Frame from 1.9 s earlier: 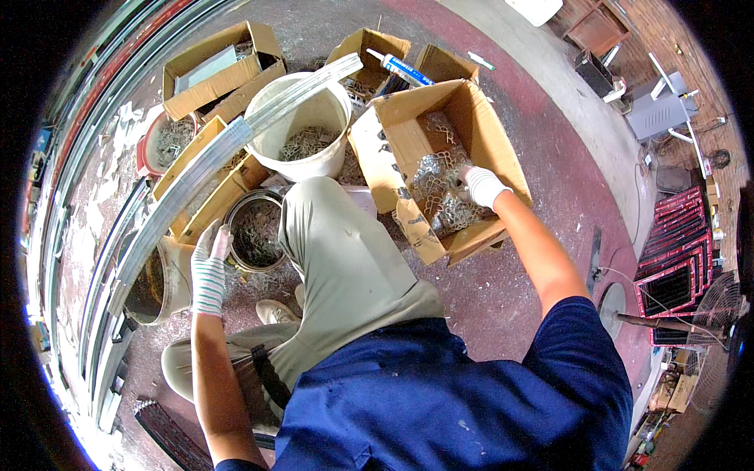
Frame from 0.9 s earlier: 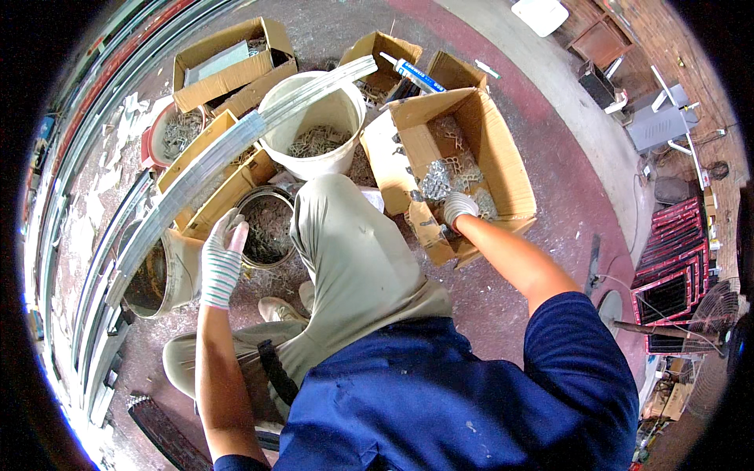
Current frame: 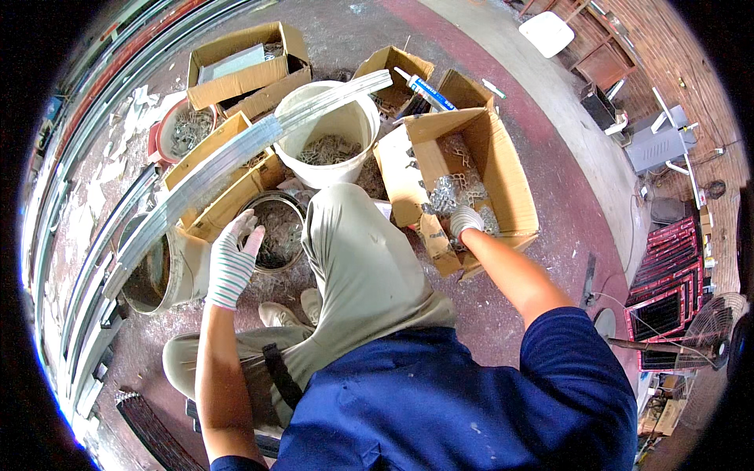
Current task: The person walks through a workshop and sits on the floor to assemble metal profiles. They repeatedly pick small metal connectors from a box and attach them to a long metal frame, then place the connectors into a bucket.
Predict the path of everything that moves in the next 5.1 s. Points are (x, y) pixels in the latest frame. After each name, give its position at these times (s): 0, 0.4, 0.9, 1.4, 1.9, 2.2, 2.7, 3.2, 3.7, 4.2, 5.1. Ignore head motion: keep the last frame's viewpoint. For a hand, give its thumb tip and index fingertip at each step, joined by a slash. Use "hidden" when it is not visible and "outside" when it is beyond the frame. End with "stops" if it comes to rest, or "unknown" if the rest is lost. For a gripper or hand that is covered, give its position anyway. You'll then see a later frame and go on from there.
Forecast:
bunch of silver metal connectors: hidden hidden hidden hidden hidden hidden (337, 127) (171, 208) (160, 235) (199, 221) (295, 108)
left hand: (260, 230)/(252, 213) (263, 229)/(254, 211) (264, 231)/(255, 212) (264, 232)/(255, 213) (262, 232)/(254, 213) (272, 221)/(264, 201) (279, 200)/(281, 184) (187, 196)/(205, 182) (177, 213)/(192, 193) (225, 211)/(233, 202) (276, 204)/(273, 197)
right hand: (454, 220)/(459, 221) (453, 219)/(462, 219) (440, 200)/(459, 201) (458, 186)/(468, 194) (455, 174)/(464, 185) (464, 173)/(470, 183) (358, 148)/(357, 144) (227, 200)/(216, 187) (213, 217)/(202, 198) (231, 245)/(227, 192) (301, 100)/(312, 95)

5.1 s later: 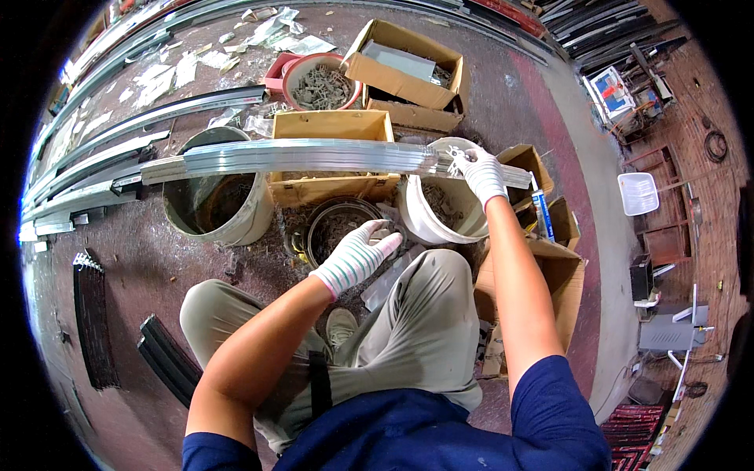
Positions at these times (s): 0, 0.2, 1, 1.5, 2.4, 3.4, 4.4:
bunch of silver metal connectors: (457, 162) (432, 160) (432, 161) (438, 161) (433, 162) (439, 157) (439, 157)
left hand: (397, 238)/(388, 224) (399, 246)/(389, 225) (398, 249)/(392, 227) (400, 251)/(394, 228) (403, 255)/(396, 235) (378, 242)/(380, 237) (371, 262)/(369, 254)
right hand: (459, 154)/(466, 154) (445, 158)/(451, 153) (442, 157)/(439, 147) (448, 160)/(448, 144) (445, 166)/(444, 148) (495, 176)/(492, 171) (519, 334)/(518, 330)

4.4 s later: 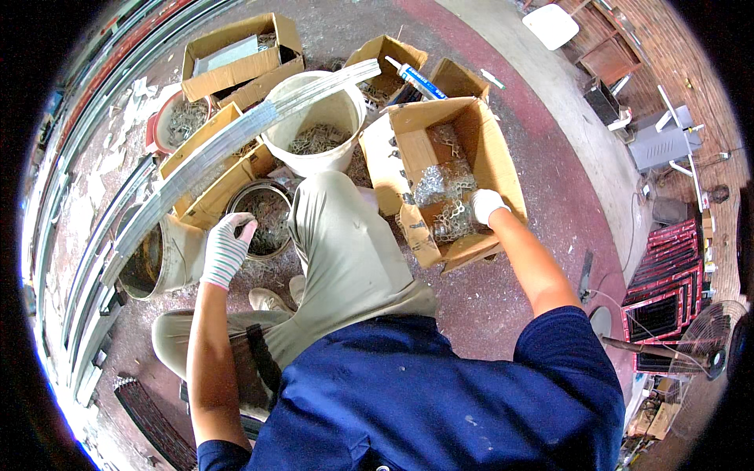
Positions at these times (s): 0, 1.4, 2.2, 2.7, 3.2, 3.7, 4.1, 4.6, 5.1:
bunch of silver metal connectors: hidden hidden hidden hidden (458, 186) (324, 153) (221, 178) (214, 188) (240, 195)
left hand: (253, 225)/(250, 220) (260, 223)/(256, 217) (257, 225)/(253, 218) (274, 216)/(270, 208) (263, 222)/(261, 215) (272, 219)/(280, 190) (208, 207)/(223, 199) (205, 221)/(222, 213) (243, 213)/(244, 208)
right hand: (475, 208)/(474, 205) (450, 218)/(456, 216) (448, 217)/(449, 208) (458, 230)/(456, 223) (466, 183)/(461, 177) (321, 149)/(300, 135) (226, 176)/(199, 171) (213, 199)/(200, 189) (242, 210)/(244, 185)

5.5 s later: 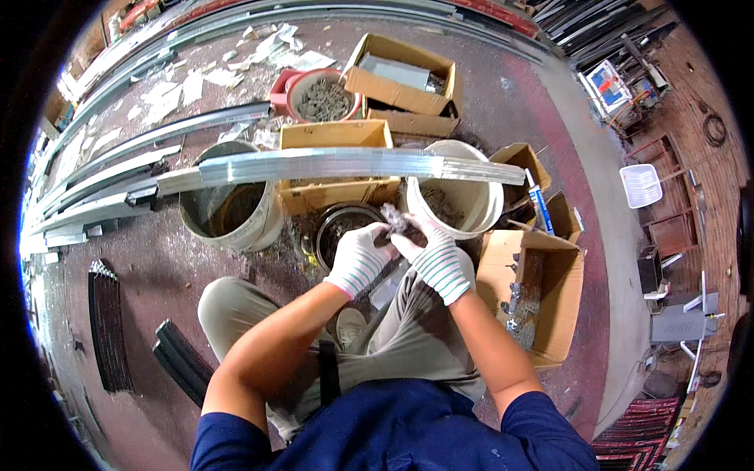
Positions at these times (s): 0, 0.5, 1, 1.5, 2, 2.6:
bunch of silver metal connectors: (395, 219) (474, 165) (459, 163) (452, 164) (476, 169) (476, 169)
left hand: (398, 246)/(388, 229) (399, 240)/(391, 218) (407, 252)/(405, 234) (403, 252)/(400, 237) (388, 248)/(385, 242) (390, 265)/(387, 258)
right hand: (396, 238)/(406, 217) (469, 168)/(476, 165) (457, 164)/(457, 151) (453, 163)/(447, 147) (535, 252)/(535, 249) (517, 321)/(516, 317)

